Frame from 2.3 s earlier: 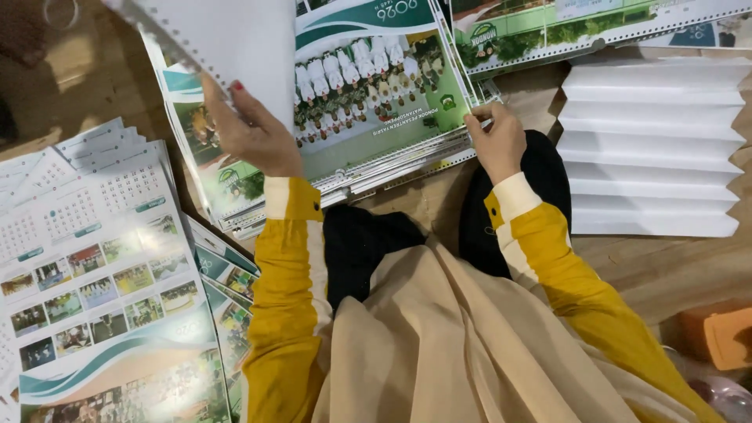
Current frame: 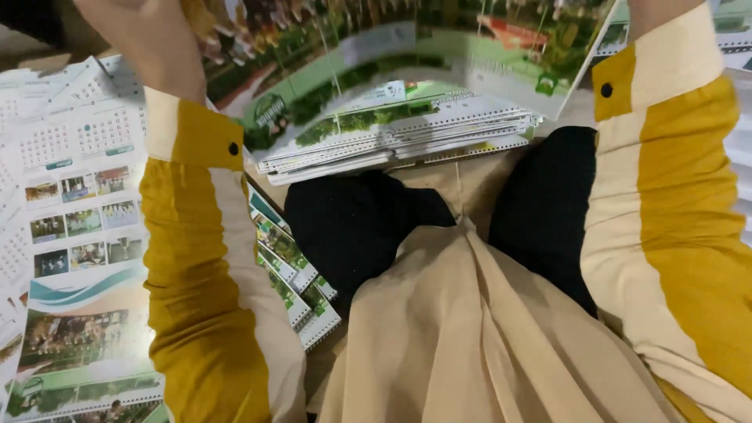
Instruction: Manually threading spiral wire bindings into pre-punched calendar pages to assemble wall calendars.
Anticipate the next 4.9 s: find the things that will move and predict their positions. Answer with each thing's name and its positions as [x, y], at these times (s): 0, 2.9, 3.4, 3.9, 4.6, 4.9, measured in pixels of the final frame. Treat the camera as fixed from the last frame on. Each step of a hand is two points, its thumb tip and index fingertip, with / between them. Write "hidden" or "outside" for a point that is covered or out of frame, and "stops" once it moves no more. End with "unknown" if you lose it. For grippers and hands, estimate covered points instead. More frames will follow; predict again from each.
white spiral binding wire: hidden hidden hidden [551, 158] [475, 152] [479, 152]
left hand: outside [710, 339]/outside [508, 230]/[513, 230] [494, 171]/[486, 159] [435, 162]/[438, 164] [441, 162]/[439, 169]

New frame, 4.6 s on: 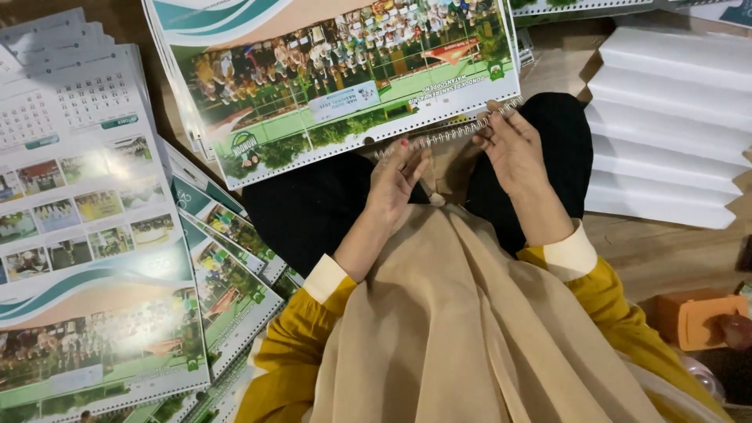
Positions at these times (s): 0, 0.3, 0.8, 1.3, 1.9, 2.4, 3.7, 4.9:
punched wall calendar with green photo pages: [329, 41] [329, 41] [329, 41] [332, 31] [336, 25] [334, 28] [332, 33] [357, 44]
white spiral binding wire: [447, 133] [450, 132] [449, 125] [448, 122] [446, 122] [447, 121] [447, 119] [478, 88]
left hand: [404, 145]/[408, 146] [411, 145]/[409, 152] [411, 132]/[406, 142] [412, 128]/[405, 140] [404, 131]/[400, 137] [405, 128]/[398, 137] [399, 130]/[377, 137] [426, 145]/[432, 143]
right hand: [495, 116]/[490, 106] [497, 115]/[491, 108] [496, 100]/[508, 105] [493, 100]/[500, 104] [485, 102]/[494, 113] [488, 98]/[499, 111] [501, 94]/[507, 98] [637, 143]/[647, 127]

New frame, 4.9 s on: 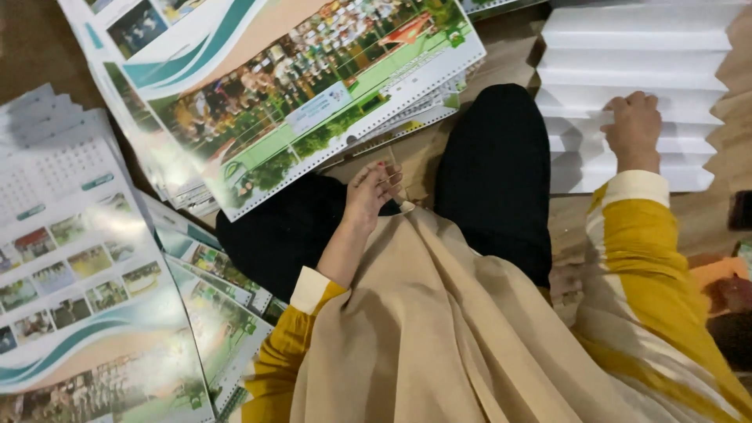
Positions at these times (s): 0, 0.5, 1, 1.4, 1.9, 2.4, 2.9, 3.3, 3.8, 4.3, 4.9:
punched wall calendar with green photo pages: [276, 53] [276, 53] [276, 53] [276, 53] [276, 53] [276, 53] [276, 53] [294, 93] stops
white spiral binding wire: hidden [473, 123] [306, 203] [332, 209] [300, 241] [298, 208] [292, 193] stops
left hand: [382, 167]/[388, 164] [386, 201]/[390, 170] [278, 223]/[274, 211] [331, 240]/[301, 222] [292, 247]/[275, 217] [279, 220]/[285, 216] [272, 205]/[276, 203] [271, 199]/[280, 203] [278, 198]/[284, 203] [277, 200]/[276, 207] [273, 203]/[281, 205]
right hand: [604, 126]/[611, 109] [479, 109]/[476, 110] [354, 173]/[351, 168] [328, 203]/[329, 190] [335, 198]/[351, 223] [319, 190]/[318, 184] [311, 179]/[323, 181] [311, 176]/[323, 178] [310, 175]/[329, 177] stops

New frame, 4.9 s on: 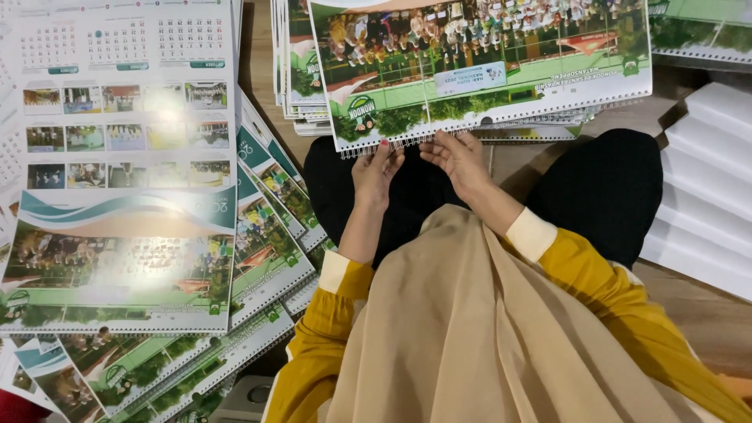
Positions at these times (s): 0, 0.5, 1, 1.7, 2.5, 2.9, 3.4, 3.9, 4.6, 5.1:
punched wall calendar with green photo pages: [479, 43] [481, 43] [481, 43] [490, 44] [492, 48] [492, 49] [494, 49] [493, 48] [492, 48] [509, 50]
white spiral binding wire: [573, 107] [574, 107] [576, 108] [587, 108] [587, 108] [587, 107] [588, 107] [588, 108] [589, 109] [607, 105]
white spiral binding wire: [410, 142] [409, 140] [412, 141] [423, 143] [424, 144] [425, 143] [425, 144] [425, 144] [428, 145] [442, 146]
left hand: [386, 144]/[384, 151] [359, 143]/[360, 146] [363, 147]/[361, 146] [374, 150]/[370, 144] [371, 149]/[367, 147] [375, 150]/[372, 149] [376, 151]/[369, 151] [376, 151]/[369, 146] [377, 151]/[369, 152] [392, 154]/[388, 152]
right hand: [439, 131]/[452, 139] [450, 123]/[439, 145] [455, 126]/[457, 145] [463, 131]/[473, 141] [464, 135]/[480, 146] [471, 127]/[478, 145] [472, 129]/[476, 133] [473, 134]/[479, 136] [475, 130]/[483, 138] [491, 129]/[504, 135]

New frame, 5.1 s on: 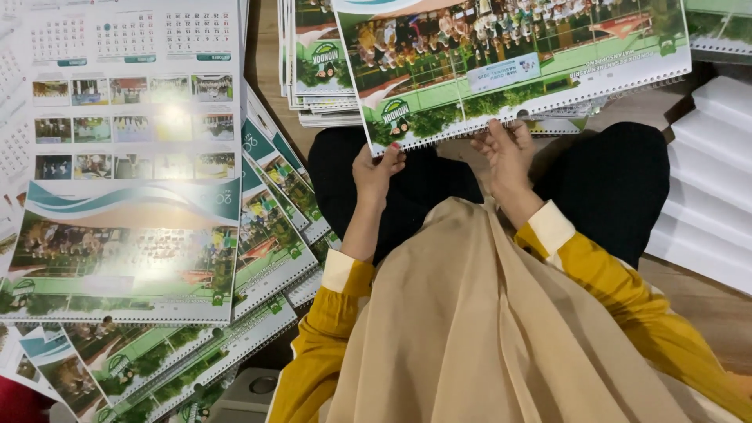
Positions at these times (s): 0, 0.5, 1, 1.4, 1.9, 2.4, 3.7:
punched wall calendar with green photo pages: [511, 39] [521, 39] [519, 42] [518, 43] [517, 41] [511, 44] [406, 8]
white spiral binding wire: [610, 94] [620, 88] [618, 92] [617, 92] [616, 90] [612, 92] [458, 164]
white spiral binding wire: [444, 137] [454, 137] [449, 138] [449, 139] [448, 137] [443, 139] [316, 149]
left hand: [394, 145]/[390, 143] [404, 143]/[398, 138] [400, 142]/[393, 142] [401, 145]/[393, 149] [399, 142]/[393, 150] [396, 147]/[390, 155] [384, 141]/[371, 144]
right hand: [493, 120]/[506, 127] [501, 119]/[512, 128] [496, 118]/[508, 129] [497, 117]/[508, 128] [495, 117]/[505, 129] [485, 122]/[488, 128] [520, 143]/[528, 129]

